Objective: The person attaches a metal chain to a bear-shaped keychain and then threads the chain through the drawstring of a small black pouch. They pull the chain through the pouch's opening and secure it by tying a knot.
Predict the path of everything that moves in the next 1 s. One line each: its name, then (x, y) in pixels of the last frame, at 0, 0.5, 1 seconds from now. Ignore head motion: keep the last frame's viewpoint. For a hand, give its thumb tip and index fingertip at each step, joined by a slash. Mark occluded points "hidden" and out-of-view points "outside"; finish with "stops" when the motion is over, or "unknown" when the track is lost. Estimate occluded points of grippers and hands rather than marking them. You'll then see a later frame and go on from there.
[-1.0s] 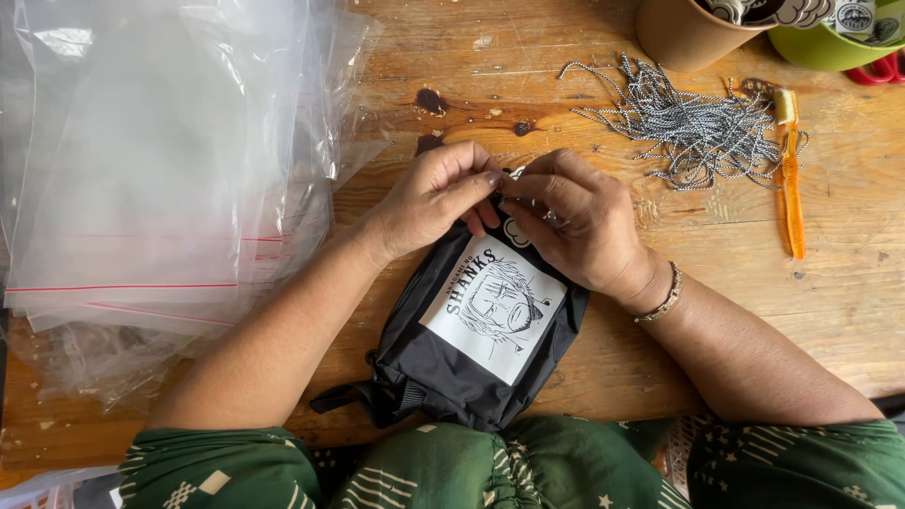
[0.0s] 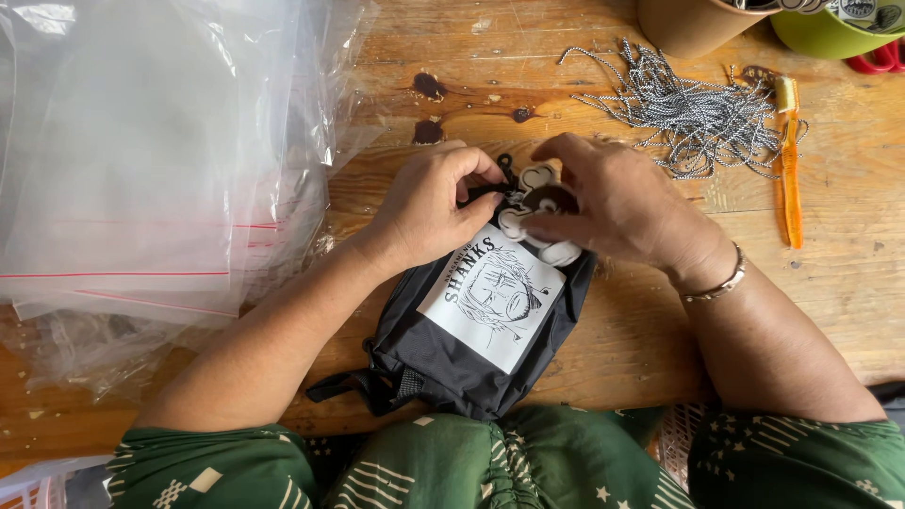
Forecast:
brown and white bear-shaped keychain with metal chain: (544, 215) (515, 272) (505, 263)
left hand: (492, 199)/(496, 182) (489, 232)/(478, 190) (485, 315)/(455, 197)
right hand: (533, 221)/(540, 156) (533, 248)/(554, 233) (525, 280)/(541, 209)

